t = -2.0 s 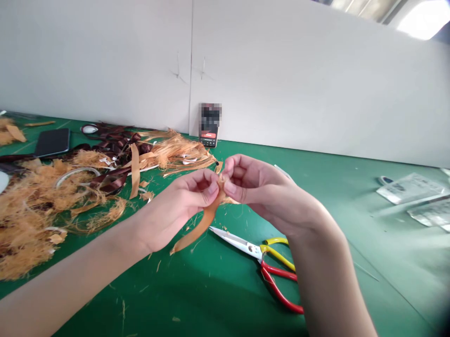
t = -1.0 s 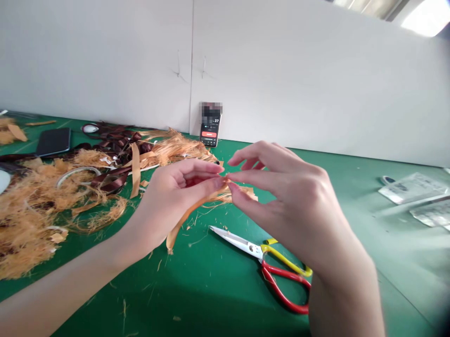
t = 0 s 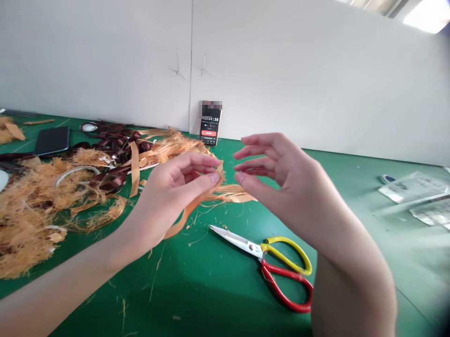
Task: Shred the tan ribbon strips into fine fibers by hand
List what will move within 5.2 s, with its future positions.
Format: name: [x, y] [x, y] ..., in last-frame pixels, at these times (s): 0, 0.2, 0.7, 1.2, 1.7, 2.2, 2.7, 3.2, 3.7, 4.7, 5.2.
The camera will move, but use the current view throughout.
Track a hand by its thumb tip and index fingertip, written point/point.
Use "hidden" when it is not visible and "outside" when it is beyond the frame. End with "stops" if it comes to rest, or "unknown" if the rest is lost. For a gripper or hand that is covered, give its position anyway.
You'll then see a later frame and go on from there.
tan ribbon strip: [188, 211] [195, 207] [219, 183] [184, 239] [184, 240] [186, 246] [190, 234] [193, 216] [194, 219] [177, 212] [179, 251]
scissors with red and yellow handles: [257, 250] [257, 250] [257, 250] [257, 250] [277, 292] [294, 276] [299, 269] [279, 270] [276, 266] [257, 258] [257, 259]
left hand: [223, 174]/[221, 165] [225, 176]/[223, 168] [228, 189]/[227, 174] [209, 205]/[210, 202] [216, 197]/[214, 189] [218, 184]/[212, 177] [220, 202]/[221, 197] [221, 217]/[224, 215] [223, 223]/[226, 224] [210, 170]/[205, 168] [227, 184]/[223, 181]
right hand: [240, 175]/[241, 147] [226, 183]/[231, 148] [229, 185]/[235, 154] [272, 257]/[268, 245] [295, 292]/[278, 263] [281, 269]/[289, 261] [270, 266]/[285, 249] [253, 270]/[271, 265] [256, 267]/[275, 267] [281, 265]/[275, 256] [230, 181]/[221, 184]

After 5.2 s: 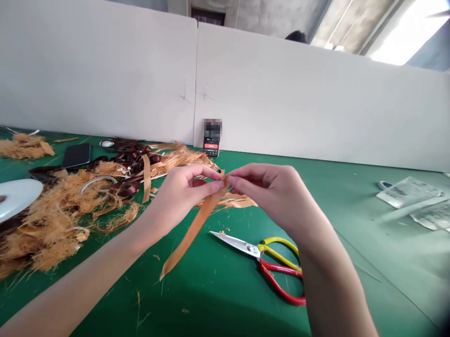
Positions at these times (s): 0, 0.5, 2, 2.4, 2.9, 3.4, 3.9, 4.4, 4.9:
tan ribbon strip: [193, 231] [195, 237] [202, 218] [200, 219] [195, 235] [200, 228] [206, 220] [186, 233] [201, 206]
left hand: [226, 182]/[224, 181] [224, 180]/[219, 188] [227, 193]/[221, 179] [230, 194]/[222, 182] [232, 195]/[224, 183] [231, 195]/[224, 183] [229, 191]/[224, 186] [228, 201]/[223, 202] [203, 209]/[200, 208]
right hand: [228, 180]/[222, 183] [229, 185]/[222, 190] [252, 170]/[251, 160] [244, 172]/[246, 159] [241, 175]/[242, 162] [238, 176]/[241, 163] [239, 182]/[243, 167] [256, 187]/[262, 189] [276, 268]/[272, 260]

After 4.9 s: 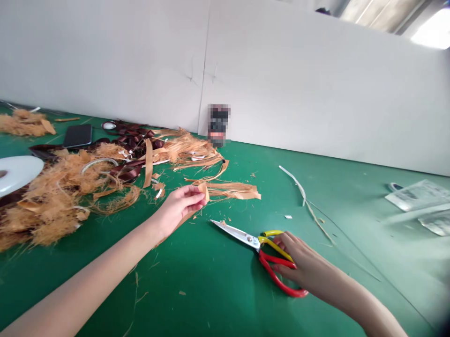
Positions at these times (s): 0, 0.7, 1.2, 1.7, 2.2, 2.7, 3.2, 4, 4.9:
tan ribbon strip: [203, 194] [190, 213] [198, 216] [199, 217] [197, 217] [196, 216] [197, 217] [198, 217] [200, 209]
scissors with red and yellow handles: [255, 242] [255, 228] [244, 227] [240, 228] [246, 229] [245, 227] [242, 226] [242, 230] [258, 244]
left hand: [206, 196]/[203, 195] [203, 203]/[200, 203] [205, 209]/[205, 206] [206, 211]/[205, 209] [205, 208]/[204, 206] [206, 210]/[206, 206] [206, 210]/[208, 205] [207, 210]/[208, 208] [211, 185]/[208, 185]
right hand: [276, 261]/[272, 252] [253, 246]/[265, 230] [240, 244]/[257, 232] [238, 243]/[255, 238] [242, 245]/[258, 233] [240, 244]/[257, 228] [244, 241]/[256, 235] [253, 244]/[256, 241] [272, 243]/[269, 233]

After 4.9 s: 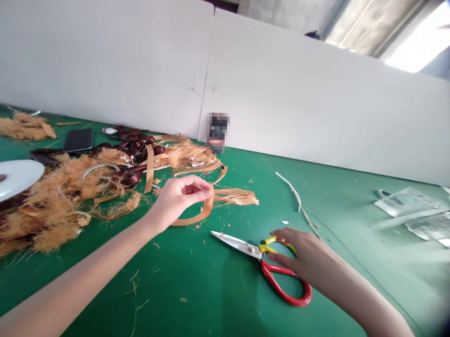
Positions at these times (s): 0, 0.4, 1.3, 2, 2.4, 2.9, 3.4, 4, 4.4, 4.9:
tan ribbon strip: [203, 215] [224, 222] [216, 211] [215, 223] [213, 222] [205, 214] stops
left hand: [214, 192]/[211, 192] [234, 185]/[229, 181] [233, 181]/[232, 162] [236, 191]/[229, 174] [238, 194]/[233, 177] [233, 195]/[229, 180] [238, 196]/[236, 184] [235, 194]/[234, 184] [239, 197]/[235, 188] [238, 198]/[234, 188]
right hand: [270, 248]/[267, 238] [233, 189]/[227, 196] [238, 180]/[239, 195] [245, 172]/[246, 187] [239, 185]/[236, 193] [253, 178]/[248, 185] [244, 193]/[236, 200] [253, 188]/[248, 193] [248, 198]/[240, 205] [254, 189]/[250, 195]

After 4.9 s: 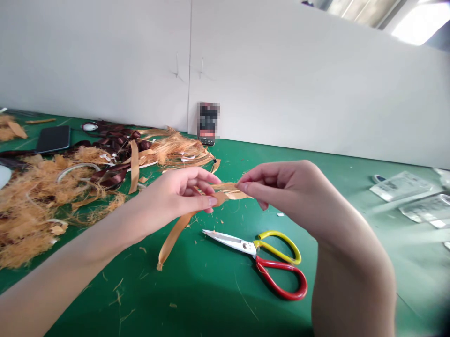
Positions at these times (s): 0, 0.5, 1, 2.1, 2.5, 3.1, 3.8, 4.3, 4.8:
left hand: [222, 198]/[220, 185] [221, 198]/[220, 187] [224, 200]/[221, 188] [225, 202]/[222, 189] [223, 201]/[221, 189] [226, 196]/[222, 187] [222, 190]/[219, 182] [227, 195]/[224, 191] [223, 189]/[215, 199]
right hand: [240, 186]/[237, 193] [231, 184]/[232, 193] [227, 192]/[233, 204] [234, 186]/[239, 198] [238, 169]/[239, 186] [225, 201]/[227, 202] [225, 196]/[223, 200] [231, 195]/[229, 204] [227, 202]/[224, 211]

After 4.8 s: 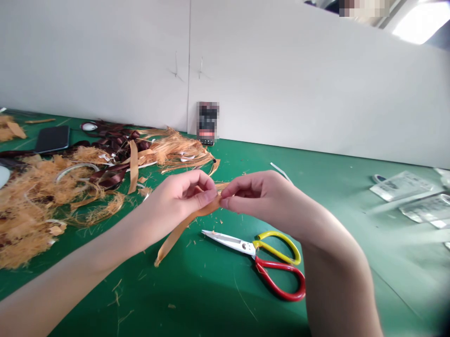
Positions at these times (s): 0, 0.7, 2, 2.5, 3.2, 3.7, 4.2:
tan ribbon strip: [181, 227] [191, 231] [192, 236] [191, 236] [190, 235] [185, 233] [196, 263]
left hand: [221, 189]/[213, 200] [226, 197]/[217, 187] [226, 202]/[221, 189] [227, 202]/[220, 190] [226, 201]/[220, 188] [218, 199]/[220, 188] [217, 220]/[229, 215]
right hand: [225, 202]/[222, 211] [231, 188]/[226, 196] [227, 197]/[222, 205] [235, 181]/[235, 188] [228, 196]/[227, 207] [228, 191]/[220, 192] [218, 220]/[207, 219]

